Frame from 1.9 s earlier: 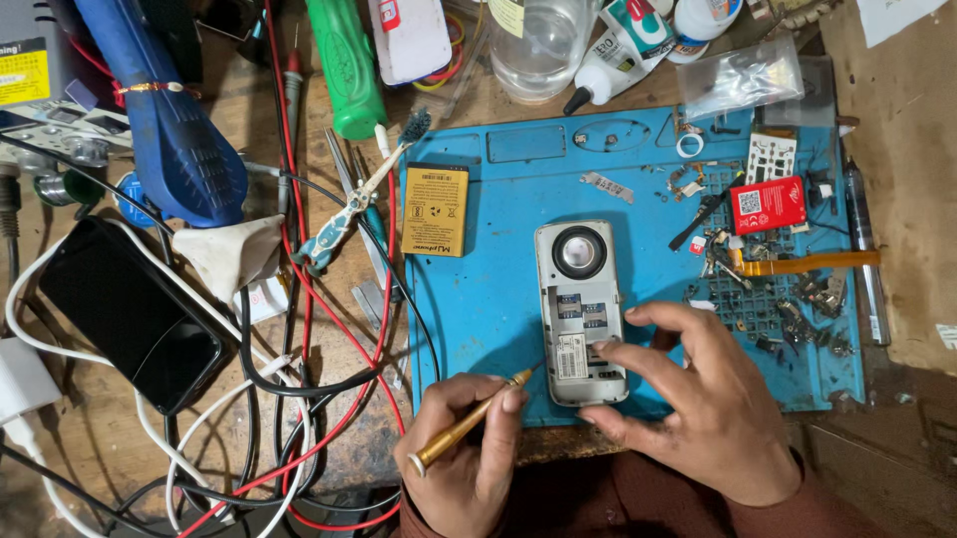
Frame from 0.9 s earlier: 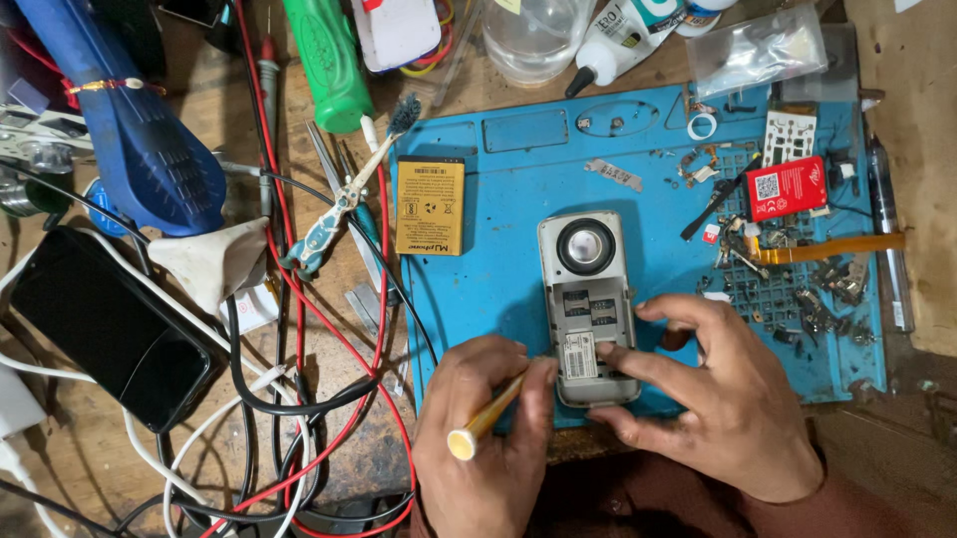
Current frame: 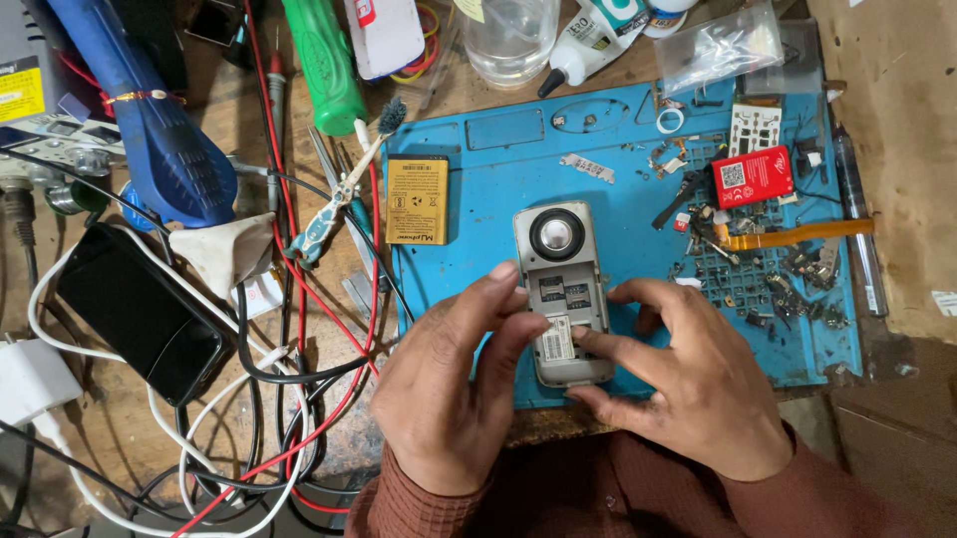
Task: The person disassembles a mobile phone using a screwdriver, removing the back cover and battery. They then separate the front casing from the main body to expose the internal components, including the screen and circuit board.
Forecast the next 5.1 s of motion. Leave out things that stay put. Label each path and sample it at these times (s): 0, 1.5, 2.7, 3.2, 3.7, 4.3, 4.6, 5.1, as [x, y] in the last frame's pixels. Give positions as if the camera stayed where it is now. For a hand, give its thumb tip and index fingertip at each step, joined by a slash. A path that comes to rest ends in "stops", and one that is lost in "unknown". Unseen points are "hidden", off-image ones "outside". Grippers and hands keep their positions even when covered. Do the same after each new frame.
gold precision screwdriver: hidden [586, 362] hidden hidden hidden [535, 340] [534, 337] [523, 340]
left hand: [530, 315]/[500, 270] [568, 345]/[567, 313] [527, 350]/[552, 301] [546, 340]/[549, 299] [556, 345]/[535, 321] [557, 346]/[526, 329] [557, 347]/[531, 324] [554, 350]/[533, 334]

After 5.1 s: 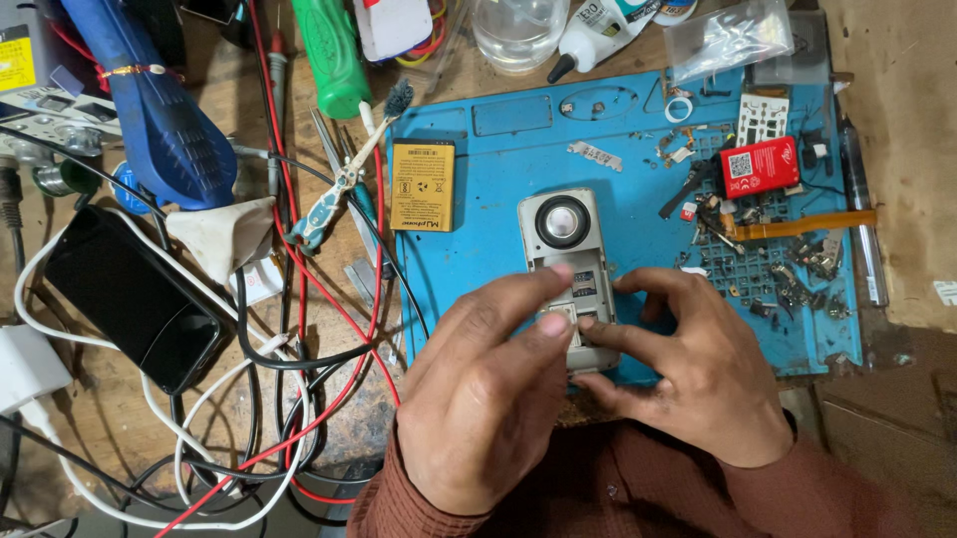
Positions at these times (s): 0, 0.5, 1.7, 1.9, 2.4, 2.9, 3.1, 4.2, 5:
grey mobile phone with open back: [570, 281] [567, 280] [567, 279] [568, 282] [567, 280] [578, 269] [578, 266] stops
gold precision screwdriver: [536, 319] [524, 321] [530, 315] [482, 349] [564, 417] [581, 402] [591, 402] [623, 379] [616, 390]
left hand: [565, 330]/[550, 311] [550, 324]/[515, 307] [555, 318]/[522, 308] [518, 345]/[455, 353] [592, 427]/[531, 440] [605, 416]/[564, 436] [614, 415]/[588, 423] [664, 383]/[639, 385] [647, 378]/[628, 391]
right hand: [586, 377]/[587, 325] [584, 382]/[587, 327] [583, 379]/[591, 326] [585, 379]/[591, 327] [605, 386]/[598, 334] [603, 367]/[600, 335] [601, 366]/[600, 334] [607, 371]/[606, 331] [641, 365]/[616, 318]

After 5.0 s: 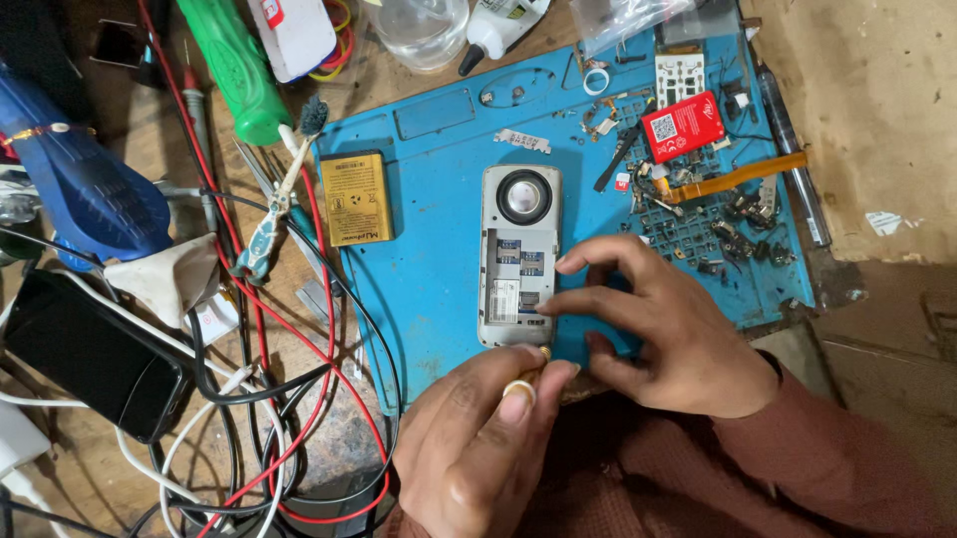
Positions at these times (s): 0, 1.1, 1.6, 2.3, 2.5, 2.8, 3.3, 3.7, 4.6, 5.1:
gold precision screwdriver: [523, 386] [528, 385] [549, 410] [557, 385] [552, 393] [553, 396] [566, 422] [567, 407] [358, 319] [340, 266]
left hand: [567, 367]/[517, 388] [565, 385]/[513, 415] [592, 398]/[550, 416] [597, 383]/[560, 396] [606, 386]/[551, 406] [599, 393]/[557, 406] [607, 409]/[571, 424] [597, 400]/[568, 417] [399, 318]/[284, 347] [388, 267]/[285, 278]
right hand: [589, 349]/[552, 307] [578, 298]/[553, 266] [581, 298]/[557, 268] [575, 300]/[559, 226] [571, 298]/[606, 190] [574, 298]/[608, 189] [575, 297]/[590, 197] [574, 315]/[577, 213] [523, 361]/[570, 301] [558, 338]/[548, 278]

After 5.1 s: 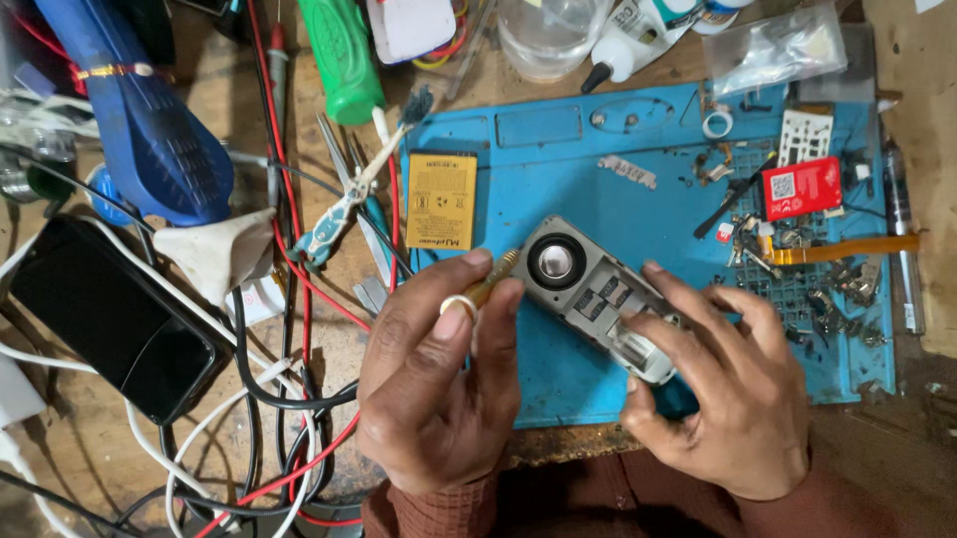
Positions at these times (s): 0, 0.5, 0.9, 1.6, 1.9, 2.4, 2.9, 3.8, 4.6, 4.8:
gold precision screwdriver: [481, 288] [459, 353] [461, 351] [503, 293] [483, 301] [482, 290] [483, 294] [483, 300] [482, 308] [481, 312]
left hand: [516, 291]/[443, 302] [478, 355]/[404, 371] [487, 351]/[416, 369] [538, 300]/[493, 296] [511, 298]/[452, 290] [520, 306]/[467, 306] [526, 292]/[480, 283] [511, 304]/[456, 302] [500, 308]/[465, 302] [514, 308]/[440, 306]
right hand: [634, 378]/[636, 314] [630, 362]/[645, 311] [625, 361]/[647, 310] [622, 357]/[679, 269] [619, 359]/[677, 268] [622, 357]/[671, 271] [621, 360]/[669, 269] [622, 361]/[664, 266] stops

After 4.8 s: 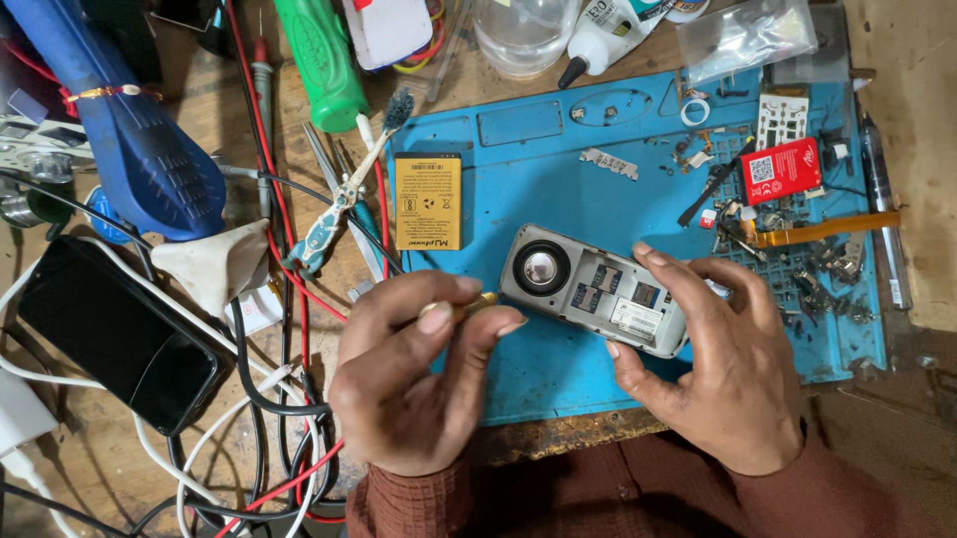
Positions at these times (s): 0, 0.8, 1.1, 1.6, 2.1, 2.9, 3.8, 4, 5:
grey mobile phone with open back: [595, 291] [598, 289] [606, 283] [604, 272] [593, 289] [599, 308] stops
gold precision screwdriver: [465, 309] [466, 313] [481, 319] [485, 315] [470, 339] [476, 348] [491, 380] [497, 375] [431, 312]
left hand: [500, 303]/[422, 306] [511, 317]/[438, 314] [500, 321]/[468, 305] [504, 342]/[464, 317] [524, 360]/[458, 336] [511, 367]/[452, 347] [520, 395]/[472, 382] [512, 383]/[463, 381] [481, 316]/[381, 303]
right hand: [619, 349]/[649, 252] [620, 349]/[653, 256] [634, 337]/[695, 252] [662, 320]/[710, 253] [619, 351]/[692, 253] [640, 373]/[677, 274] [638, 368]/[689, 272] [640, 368]/[693, 273] [648, 373]/[686, 292]

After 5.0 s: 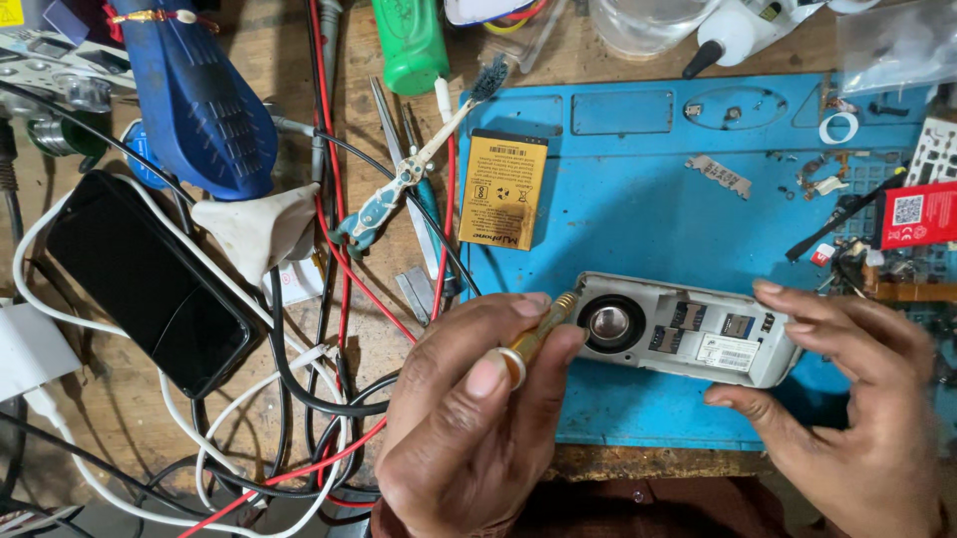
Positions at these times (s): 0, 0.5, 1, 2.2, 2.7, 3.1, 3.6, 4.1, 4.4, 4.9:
grey mobile phone with open back: [682, 329] [687, 324] [684, 324] [680, 313] [681, 312] [682, 313] [687, 318] [695, 310] hidden hidden
gold precision screwdriver: [535, 336] hidden hidden hidden hidden hidden hidden [603, 214] [644, 173] [622, 162]
left hand: [579, 338]/[498, 333] [598, 318]/[587, 316] [647, 319]/[676, 271] [622, 265]/[563, 230] [595, 270]/[569, 254] [594, 286]/[590, 253] [623, 276]/[593, 229] [587, 266]/[583, 229] [623, 265]/[622, 234] [626, 169]/[578, 219]
right hand: [719, 405]/[794, 330] [715, 397]/[793, 332] [710, 389]/[796, 329] [709, 378]/[787, 313] [709, 381]/[792, 312] [711, 374]/[792, 312] [715, 380]/[800, 309] [724, 371]/[794, 312] [750, 367]/[815, 309] [776, 370]/[823, 305]

